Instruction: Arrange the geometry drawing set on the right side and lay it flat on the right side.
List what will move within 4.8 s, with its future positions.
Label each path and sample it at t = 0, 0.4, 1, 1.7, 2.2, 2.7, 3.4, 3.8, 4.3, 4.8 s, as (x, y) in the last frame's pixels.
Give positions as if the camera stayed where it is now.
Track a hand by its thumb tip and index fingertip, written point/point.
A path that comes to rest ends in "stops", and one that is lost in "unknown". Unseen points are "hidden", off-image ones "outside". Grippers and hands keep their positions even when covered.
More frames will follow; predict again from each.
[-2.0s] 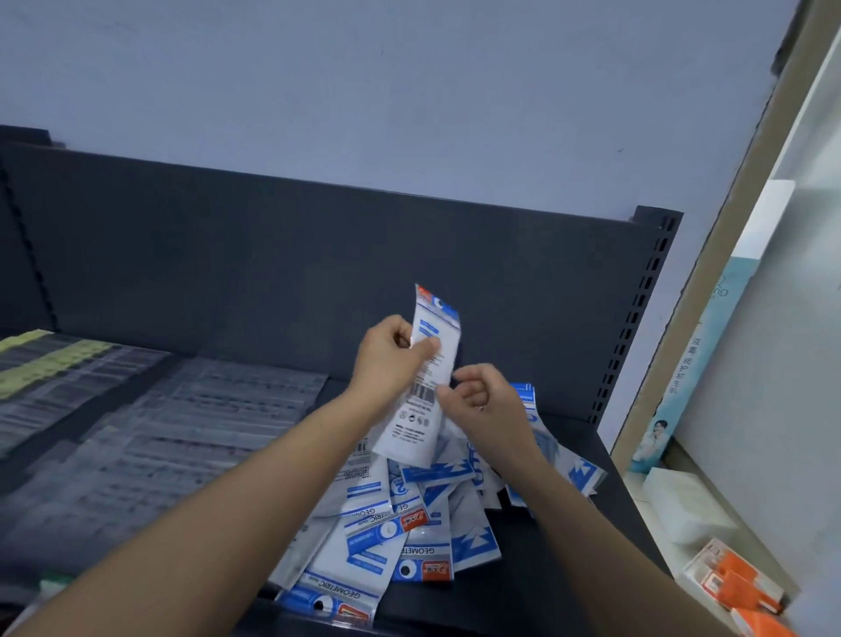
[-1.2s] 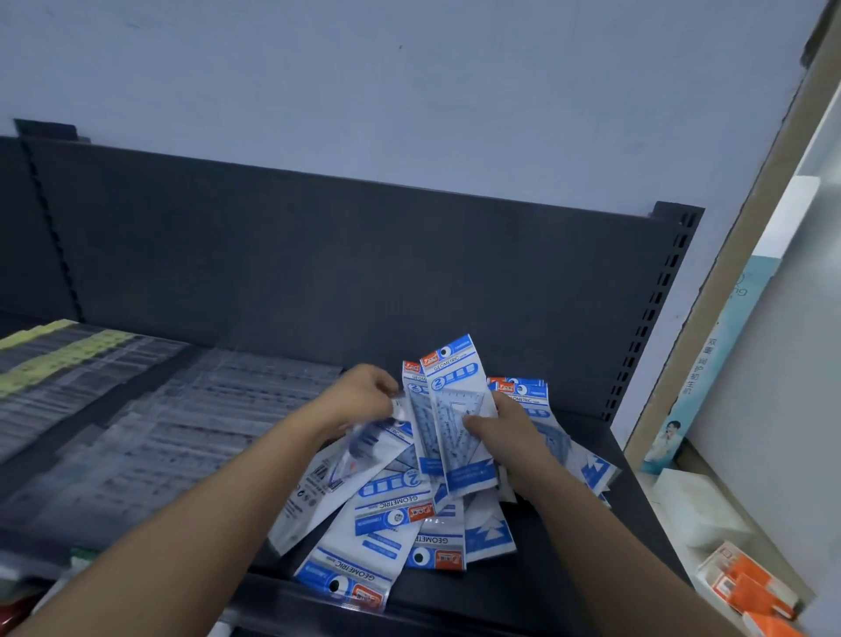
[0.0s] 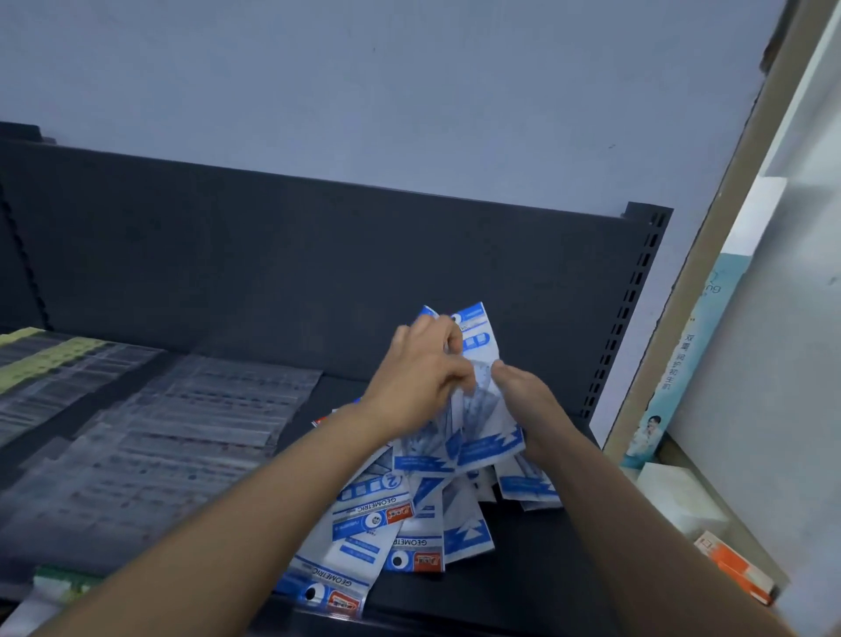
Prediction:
blue and white set square packet: (484, 387) (500, 399) (506, 434) hidden hidden hidden hidden hidden hidden hidden
blue and white set square packet: (431, 410) (466, 418) (497, 444) (512, 460) hidden hidden hidden hidden hidden hidden
blue and white set square packet: hidden hidden (420, 392) (447, 359) (511, 417) (510, 414) (510, 414) (510, 414) (510, 414) hidden
blue and white set square packet: (295, 484) (295, 484) (295, 484) (301, 483) (304, 482) (397, 394) (446, 391) (453, 393) (447, 387) (512, 393)
blue and white set square packet: (369, 486) (369, 486) (369, 486) (369, 486) (369, 486) (369, 486) (351, 465) (354, 417) (433, 394) (475, 406)
left hand: (459, 371)/(469, 387) (464, 400)/(487, 402) (415, 407)/(399, 376) (424, 360)/(423, 381) (370, 478)/(372, 413) (403, 342)/(399, 335) (394, 458)/(357, 402) (372, 413)/(365, 386) (426, 395)/(438, 368) (446, 414)/(451, 373)
right hand: (493, 361)/(469, 375) (494, 401)/(487, 393) (501, 413)/(518, 392) (471, 374)/(468, 389) (535, 413)/(538, 398) (409, 399)/(409, 395) (442, 404)/(443, 404) (451, 403)/(450, 398) (457, 361)/(436, 383) (485, 411)/(485, 393)

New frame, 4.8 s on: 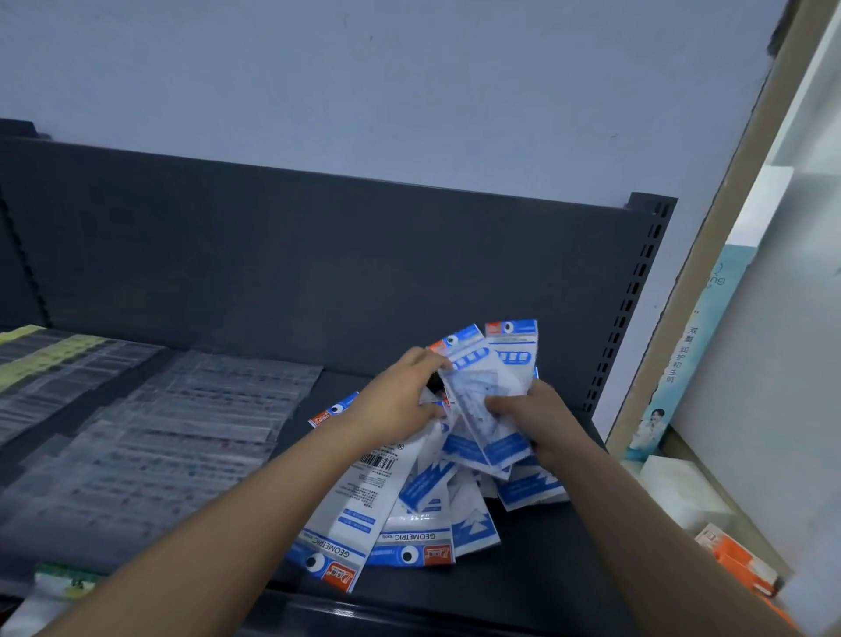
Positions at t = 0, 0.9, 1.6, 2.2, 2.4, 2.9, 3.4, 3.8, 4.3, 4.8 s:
blue and white set square packet: (513, 387) (532, 407) (532, 407) (532, 407) (532, 407) hidden hidden hidden hidden hidden
blue and white set square packet: (361, 496) (408, 388) (390, 425) (413, 442) (421, 430) (442, 363) (478, 382) (506, 407) (515, 403) (519, 403)
blue and white set square packet: hidden (372, 456) (372, 456) (372, 456) (384, 473) (405, 417) (465, 391) (498, 413) (511, 412) (514, 412)
blue and white set square packet: (415, 515) (415, 515) (415, 515) (415, 515) (415, 515) (415, 515) (415, 515) (439, 481) (369, 499) (341, 499)
left hand: (447, 409)/(451, 368) (404, 318)/(379, 320) (415, 388)/(421, 385) (398, 440)/(390, 394) (384, 480)/(387, 393) (391, 397)/(392, 366) (442, 370)/(438, 342) (417, 485)/(443, 416) (448, 482)/(439, 444) (456, 492)/(421, 414)
right hand: (486, 406)/(487, 388) (427, 374)/(421, 402) (468, 372)/(462, 389) (411, 443)/(436, 412) (446, 422)/(449, 416) (476, 370)/(474, 379) (478, 386)/(485, 381) (520, 402)/(536, 379) (481, 421)/(493, 390) (469, 440)/(498, 384)

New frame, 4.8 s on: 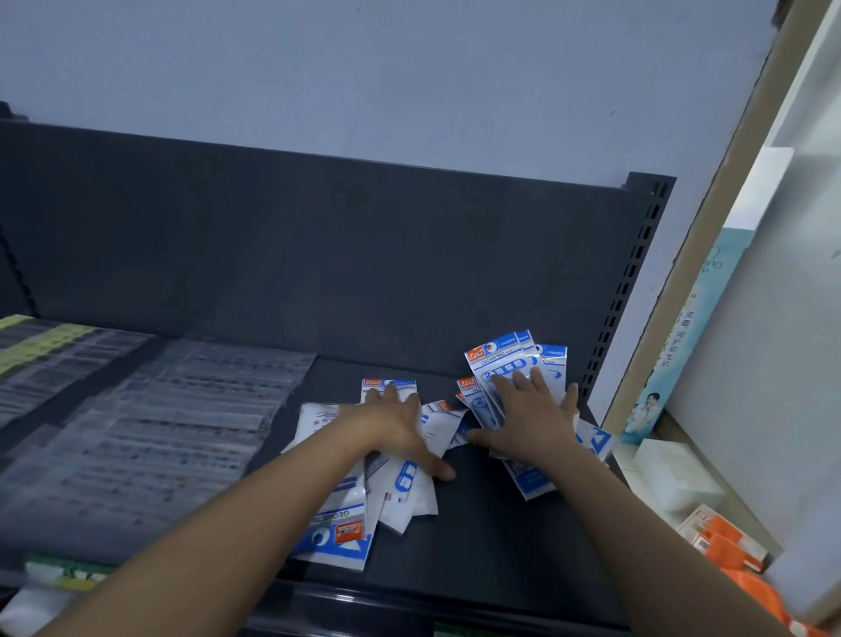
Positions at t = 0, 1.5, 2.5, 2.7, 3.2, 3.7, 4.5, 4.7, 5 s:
blue and white set square packet: hidden (486, 335) (509, 388) (504, 385) (507, 384) (507, 384) hidden hidden hidden
blue and white set square packet: hidden hidden (339, 450) (359, 437) (392, 332) (449, 383) (480, 372) (492, 370) (445, 403)
blue and white set square packet: hidden hidden (387, 469) (387, 469) (387, 469) (387, 469) (391, 314) (389, 339) (424, 388)
stack of blue and white set square packets: (528, 420) (508, 421) stops
left hand: (450, 477)/(416, 400) (405, 343)/(403, 343) (397, 460)/(390, 392) (404, 458)/(388, 415) (420, 308)/(404, 299) (429, 391)/(405, 390) (377, 330)/(382, 329) (358, 350)/(362, 337) (377, 371)/(378, 363)
right hand: (464, 426)/(493, 369) (477, 336)/(488, 355) (511, 381)/(540, 354) (478, 378)/(489, 347) (442, 342)/(405, 403) (453, 375)/(474, 337) (493, 360)/(491, 352) (504, 365)/(500, 354) (442, 366)/(433, 376)

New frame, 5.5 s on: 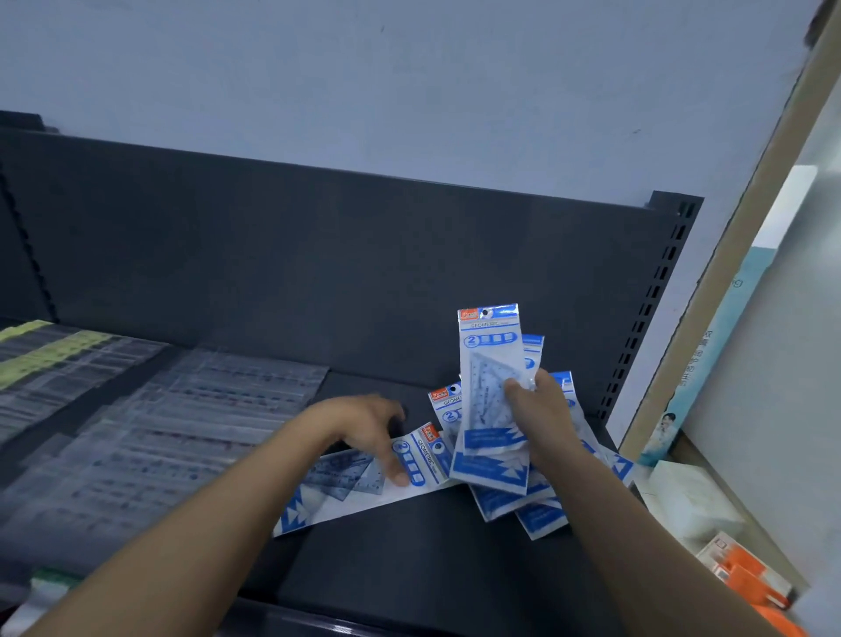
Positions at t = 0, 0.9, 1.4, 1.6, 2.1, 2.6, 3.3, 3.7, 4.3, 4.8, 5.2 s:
blue and white set square packet: (499, 414) (463, 428) (499, 424) (497, 425) hidden hidden hidden hidden hidden hidden hidden
blue and white set square packet: (491, 381) (463, 386) (489, 399) (488, 403) hidden hidden hidden hidden hidden hidden hidden
blue and white set square packet: (361, 478) (429, 383) (493, 390) (490, 394) (472, 390) hidden hidden hidden hidden hidden hidden
blue and white set square packet: hidden (380, 474) (389, 470) (390, 452) (460, 402) (473, 420) hidden hidden hidden hidden hidden
stack of blue and white set square packets: (528, 457) (528, 457) (528, 457) (528, 457) (528, 457) (528, 457) (511, 446) (483, 421) (435, 413) (436, 434) (442, 413)
left hand: (403, 480)/(400, 427) (415, 347)/(420, 343) (425, 486)/(409, 444) (408, 465)/(387, 434) (458, 377)/(470, 363) (462, 422)/(447, 393) (476, 444)/(460, 404) (473, 452)/(444, 417) (423, 454)/(458, 333) (427, 473)/(438, 385) (448, 450)/(432, 378)
right hand: (509, 379)/(508, 378) (473, 378)/(462, 377) (491, 400)/(503, 385) (490, 405)/(500, 387) (465, 397)/(465, 375) (472, 407)/(485, 392) (524, 409)/(544, 442) (473, 450)/(494, 412) (453, 459)/(444, 377) (471, 459)/(465, 405) (490, 450)/(481, 394)

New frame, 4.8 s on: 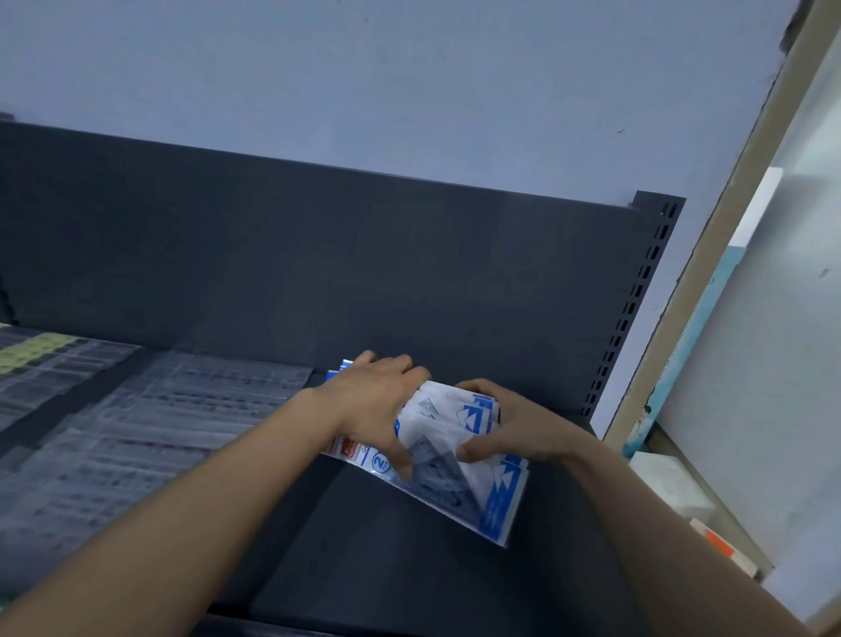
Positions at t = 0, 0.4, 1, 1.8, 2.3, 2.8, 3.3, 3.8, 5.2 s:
stack of blue and white set square packets: (434, 447) (433, 423) (431, 430) (416, 416) (403, 413) (395, 416) (396, 416) (395, 429) (430, 423)
left hand: (416, 476)/(425, 386) (436, 452)/(419, 380) (417, 436)/(435, 373) (411, 434)/(393, 388) (388, 436)/(372, 390) (382, 435)/(366, 392) (390, 414)/(371, 399) (383, 453)/(378, 401) (406, 450)/(435, 400)
right hand: (460, 461)/(453, 406) (479, 451)/(469, 394) (476, 462)/(480, 396) (451, 415)/(461, 398) (406, 497)/(397, 456) (388, 516)/(397, 479) (387, 470)/(414, 437) (424, 409)/(469, 357) (472, 462)/(480, 370)

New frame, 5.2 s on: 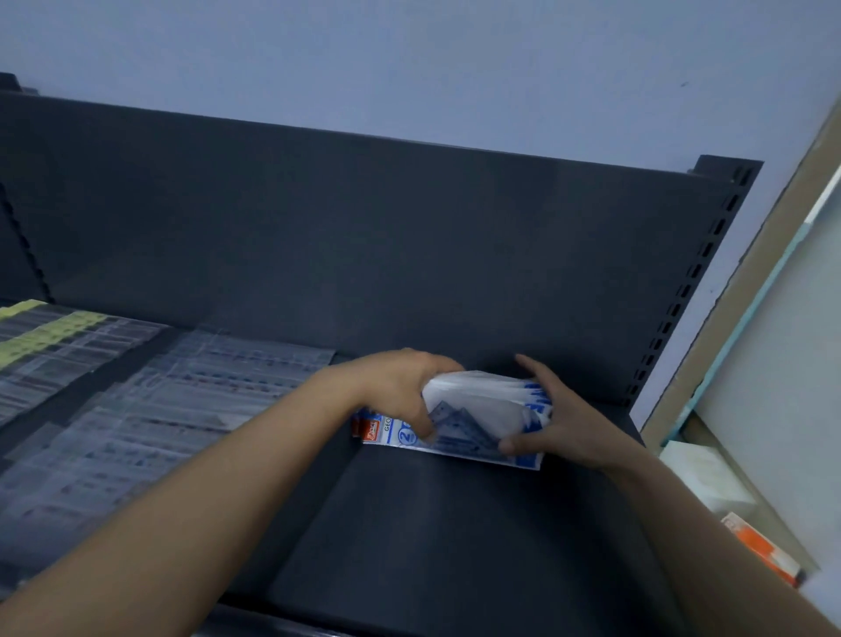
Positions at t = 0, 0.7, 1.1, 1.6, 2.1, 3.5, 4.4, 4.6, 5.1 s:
stack of blue and white set square packets: (457, 416) (460, 425) (456, 408) (465, 404) (473, 406) (486, 370) (482, 419) (481, 419) (478, 426)
left hand: (430, 439)/(461, 388) (417, 452)/(429, 357) (404, 450)/(397, 364) (432, 440)/(417, 373) (432, 438)/(422, 348) (442, 405)/(428, 336) (437, 465)/(451, 390) (438, 455)/(449, 389) (482, 454)/(461, 373)
right hand: (501, 455)/(511, 357) (515, 479)/(531, 378) (510, 463)/(517, 385) (520, 446)/(526, 380) (511, 458)/(526, 369) (522, 423)/(534, 349) (527, 474)/(533, 401) (530, 475)/(533, 405) (530, 475)/(528, 407)

